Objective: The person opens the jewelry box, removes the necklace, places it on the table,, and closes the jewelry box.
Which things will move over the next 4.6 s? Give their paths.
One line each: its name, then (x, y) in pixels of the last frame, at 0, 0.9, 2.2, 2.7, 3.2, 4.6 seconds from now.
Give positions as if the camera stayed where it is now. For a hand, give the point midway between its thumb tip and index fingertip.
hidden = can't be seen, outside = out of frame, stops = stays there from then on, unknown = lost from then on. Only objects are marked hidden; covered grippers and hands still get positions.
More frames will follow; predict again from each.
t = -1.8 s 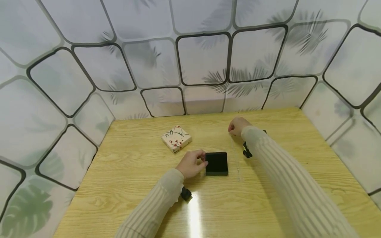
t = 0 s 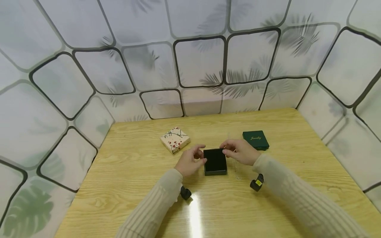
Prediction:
left hand: (207, 153) (210, 160) (210, 161) (209, 160) (208, 160) (205, 163)
right hand: (221, 150) (221, 150) (219, 160) (219, 161) (219, 161) (236, 147)

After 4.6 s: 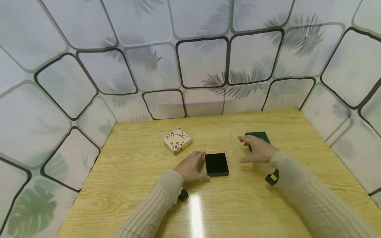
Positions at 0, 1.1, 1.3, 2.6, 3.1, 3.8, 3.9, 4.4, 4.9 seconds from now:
green jewelry box lid: (259, 137) (256, 141) (257, 141) (228, 152) (217, 161) (216, 162) stops
dark green jewelry box base: (217, 165) (217, 165) (217, 165) (217, 165) (217, 165) (216, 174) stops
right hand: (238, 148) (259, 141) (259, 141) (230, 152) (219, 159) (219, 160) (219, 160) (219, 162) (219, 164)

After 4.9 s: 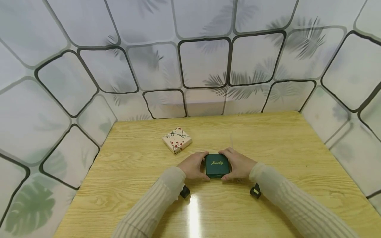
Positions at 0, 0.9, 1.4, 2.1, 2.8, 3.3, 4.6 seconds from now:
green jewelry box lid: (217, 165) (218, 160) (219, 145) stops
dark green jewelry box base: (217, 176) (218, 170) (218, 155) stops
floral cream box lid: (177, 139) (177, 139) (177, 139) (177, 139) (182, 138) (179, 139) (181, 149)
cream box base with black lining: (179, 147) (179, 147) (179, 147) (179, 147) (186, 144) (182, 146) (184, 157)
left hand: (210, 164) (210, 161) (213, 156) (208, 154) (183, 139) (176, 138) (179, 149)
right hand: (219, 164) (220, 159) (221, 145) (221, 143) (206, 149) (190, 152) (187, 156)

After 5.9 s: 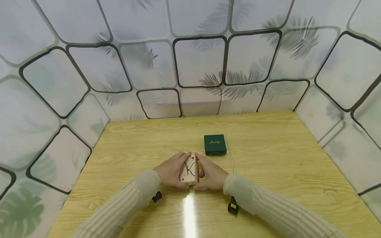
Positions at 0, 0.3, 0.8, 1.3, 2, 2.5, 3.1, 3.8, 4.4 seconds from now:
left hand: (191, 169) (190, 168) (191, 168) (192, 170) (189, 173) (188, 171) (187, 172) (186, 175) (193, 169)

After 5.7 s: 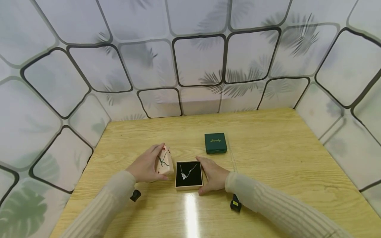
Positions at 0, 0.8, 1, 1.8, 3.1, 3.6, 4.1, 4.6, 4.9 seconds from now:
floral cream box lid: (164, 161) (149, 167) (150, 167) (141, 168) stops
left hand: (167, 160) (151, 166) (152, 166) (167, 166) (182, 175) stops

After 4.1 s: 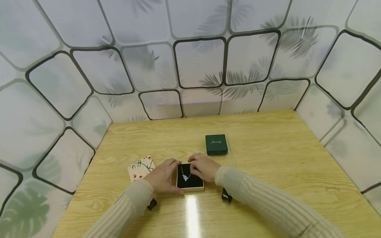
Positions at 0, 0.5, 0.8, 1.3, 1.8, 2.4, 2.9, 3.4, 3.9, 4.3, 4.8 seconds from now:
silver pendant necklace: (186, 177) (188, 174) (188, 174) (187, 175) (190, 175) (184, 169) (185, 171) (193, 180) (193, 170) (191, 171) (188, 173)
right hand: (191, 173) (192, 169) (191, 172) (189, 178) (188, 172) (187, 172) (191, 175) (189, 175) (186, 163) (187, 166) (191, 174)

